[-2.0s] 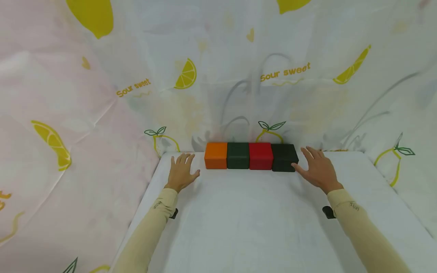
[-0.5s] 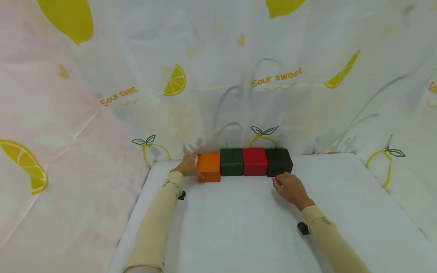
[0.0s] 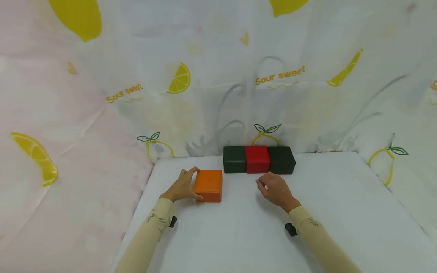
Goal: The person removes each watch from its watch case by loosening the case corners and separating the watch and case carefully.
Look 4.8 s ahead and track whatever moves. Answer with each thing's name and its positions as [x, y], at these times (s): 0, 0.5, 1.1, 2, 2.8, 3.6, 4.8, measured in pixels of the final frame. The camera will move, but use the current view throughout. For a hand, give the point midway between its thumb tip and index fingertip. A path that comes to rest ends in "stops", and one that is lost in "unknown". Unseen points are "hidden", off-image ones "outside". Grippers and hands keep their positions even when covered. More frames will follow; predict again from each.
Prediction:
orange watch box: [208, 186] [205, 206] [204, 206] [203, 203] [203, 197] stops
left hand: [198, 185] [194, 204] [192, 204] [192, 204] [198, 207] [203, 205] [204, 203]
right hand: [255, 185] [211, 204] [209, 202] [209, 177] [216, 180] [217, 181] [202, 206]

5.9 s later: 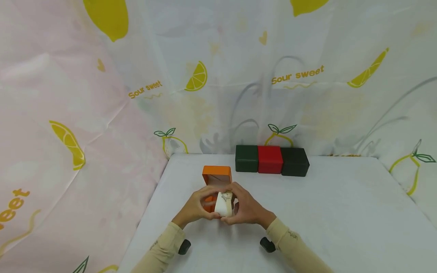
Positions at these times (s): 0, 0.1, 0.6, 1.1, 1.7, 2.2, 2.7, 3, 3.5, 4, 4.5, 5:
cream strap watch: [228, 202] [228, 203] [227, 206] [230, 204] [231, 206] [233, 204] [237, 202] [249, 198] [243, 199] [243, 200] [241, 203] [242, 204]
left hand: [218, 204] [217, 205] [216, 204] [218, 205] [218, 208] [219, 206] [220, 206] [213, 203] [211, 202] stops
right hand: [218, 207] [217, 207] [219, 195] [225, 194] [226, 197] [229, 196] [234, 195] [244, 189] [241, 189] [241, 191] [240, 195] [242, 198]

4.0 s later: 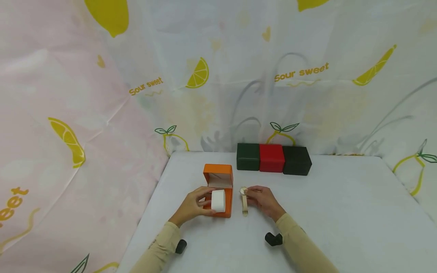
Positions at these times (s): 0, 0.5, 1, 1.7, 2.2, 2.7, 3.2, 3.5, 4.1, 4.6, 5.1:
green watch box: [248, 156] [248, 156] [248, 156] [248, 156] [248, 156] [248, 156] [248, 156] [247, 157] [246, 157] [256, 164] [270, 197]
left hand: [211, 201] [211, 202] [209, 202] [210, 199] [212, 201] [213, 199] [211, 202] [209, 207] [209, 209] [227, 211] [250, 206]
right hand: [242, 190] [241, 194] [243, 197] [245, 195] [245, 194] [253, 164] [245, 155] [246, 156] [244, 155] [256, 165] [271, 199]

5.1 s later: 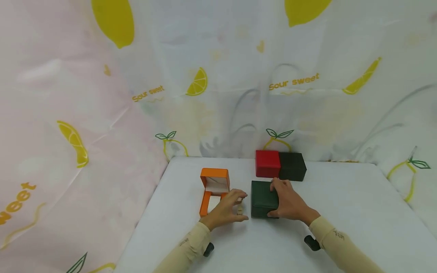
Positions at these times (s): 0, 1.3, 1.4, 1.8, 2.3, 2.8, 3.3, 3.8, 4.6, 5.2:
green watch box: [264, 199] [267, 201] [267, 200] [266, 195] [267, 191] stops
left hand: [245, 208] [252, 199] [252, 199] [251, 200] [251, 202] [259, 204] [261, 206] [260, 209] [262, 206] [262, 202]
right hand: [265, 202] [267, 200] [267, 196] [268, 176] [273, 177] [273, 189] [273, 191] [273, 191] [273, 191] [280, 189]

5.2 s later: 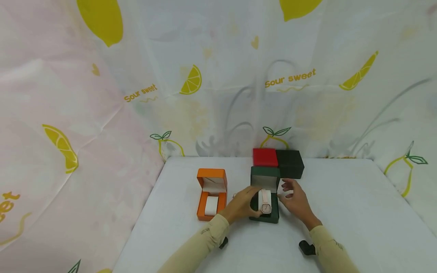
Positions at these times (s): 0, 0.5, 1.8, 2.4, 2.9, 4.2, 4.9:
pink strap watch: [266, 206] [269, 204] [271, 210] [276, 205] [281, 200] [285, 204] [286, 202]
right hand: [277, 188] [270, 195] [262, 208] [267, 203] [278, 195] [281, 195] [283, 193]

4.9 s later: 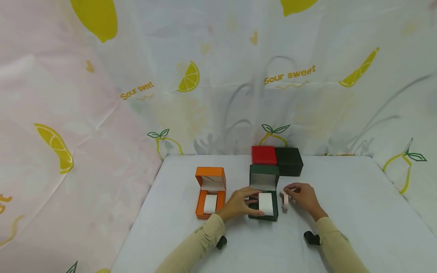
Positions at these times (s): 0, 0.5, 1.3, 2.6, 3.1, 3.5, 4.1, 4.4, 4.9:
pink strap watch: [285, 200] [284, 202] [284, 203] [282, 194] [283, 194] [283, 196] [285, 202] [289, 211] [292, 195]
right hand: [282, 191] [283, 196] [282, 195] [284, 186] [282, 185] [278, 187] [281, 186] [283, 200] [288, 183]

